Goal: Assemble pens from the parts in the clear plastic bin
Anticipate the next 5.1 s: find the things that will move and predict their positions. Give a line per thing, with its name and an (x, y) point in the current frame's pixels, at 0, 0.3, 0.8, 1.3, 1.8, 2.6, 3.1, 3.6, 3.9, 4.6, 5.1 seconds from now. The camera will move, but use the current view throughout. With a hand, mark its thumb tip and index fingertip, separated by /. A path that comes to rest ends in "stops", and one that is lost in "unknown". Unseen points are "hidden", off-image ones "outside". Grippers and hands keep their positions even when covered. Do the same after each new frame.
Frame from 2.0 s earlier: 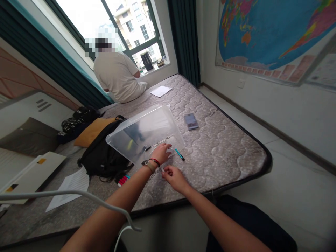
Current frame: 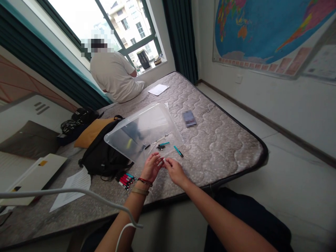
pen barrel with dark end: (161, 160) (162, 161) (156, 168) (151, 174) (146, 179) (145, 175) (145, 177) (144, 176) (146, 176) stops
left hand: (160, 156)/(159, 154) (162, 160)/(160, 158) (166, 171)/(169, 167) (164, 176)/(167, 172) (150, 180)/(152, 182) (145, 178)/(148, 177) (144, 179)/(148, 178) (143, 178)/(147, 179) (144, 177)/(148, 178) (144, 178)/(149, 177) (146, 180)/(150, 180)
right hand: (164, 162)/(161, 162) (164, 163)/(161, 165) (165, 166)/(163, 165) (158, 177)/(157, 174) (176, 182)/(173, 182) (177, 179)/(175, 178) (169, 173)/(169, 172) (153, 184)/(158, 185) (157, 177)/(162, 182) (160, 174)/(163, 179) (160, 175)/(164, 179)

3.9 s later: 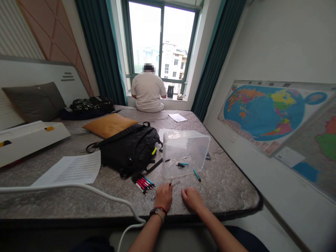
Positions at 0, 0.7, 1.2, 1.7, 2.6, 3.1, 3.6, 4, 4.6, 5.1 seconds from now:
right hand: (182, 189)/(183, 196) (183, 188)/(182, 194) (183, 188)/(182, 194) (183, 188)/(184, 194) (184, 188)/(185, 194) (184, 187)/(185, 193) (180, 160)/(180, 160) (177, 158)/(176, 157) (180, 157)/(178, 157) (183, 156)/(182, 155)

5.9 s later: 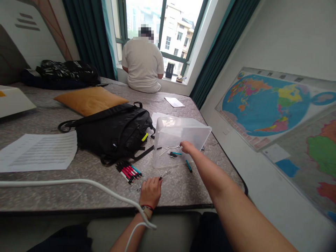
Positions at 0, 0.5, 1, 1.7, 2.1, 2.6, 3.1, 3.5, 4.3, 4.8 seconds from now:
thin white pen refill: (164, 153) (164, 153) (164, 153) (164, 153) (164, 153) (164, 153) (172, 157) (180, 161) (167, 175) (167, 177)
right hand: (183, 148)/(181, 147) (179, 149)/(177, 148) (179, 147)/(177, 147) (174, 156)/(172, 155) (176, 149)/(174, 150) (169, 152)/(166, 151) (162, 151)/(160, 151) (178, 155)/(175, 153) (168, 170)/(164, 172) (169, 172)/(165, 175)

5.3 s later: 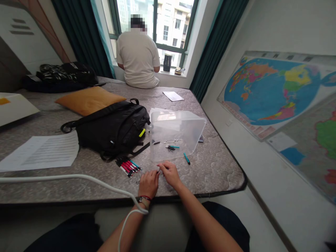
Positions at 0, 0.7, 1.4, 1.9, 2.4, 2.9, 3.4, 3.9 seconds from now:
right hand: (160, 164)/(158, 170) (159, 173)/(160, 175) (167, 166)/(164, 171) (171, 173)/(168, 177) (172, 168)/(174, 176) (172, 169)/(174, 176) (173, 164)/(175, 171) (171, 144)/(170, 144)

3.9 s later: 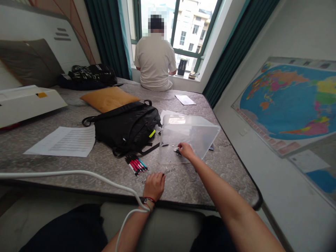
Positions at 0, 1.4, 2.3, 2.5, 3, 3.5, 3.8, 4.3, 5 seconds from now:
right hand: (180, 148)/(178, 148) (177, 146)/(175, 147) (174, 160)/(174, 159) (175, 160)/(174, 159) (172, 161)/(171, 162) (171, 166)/(171, 167) (170, 172)/(170, 164) (187, 145)/(184, 143) (180, 148)/(177, 149)

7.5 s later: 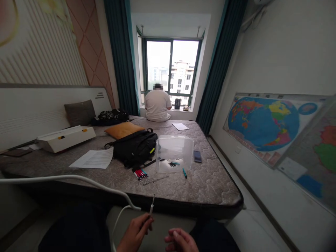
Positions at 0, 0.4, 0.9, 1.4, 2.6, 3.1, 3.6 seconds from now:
pen barrel with dark end: (151, 209) (157, 188) (154, 182) (151, 180) stops
short black pen part: (162, 160) (162, 160) (162, 160) hidden hidden (171, 155) (159, 163)
left hand: (152, 218)/(153, 225) (157, 193)/(159, 199) (154, 184)/(156, 189) (152, 179)/(153, 186) (152, 179)/(152, 186) (151, 179)/(152, 185) (152, 182)/(152, 188)

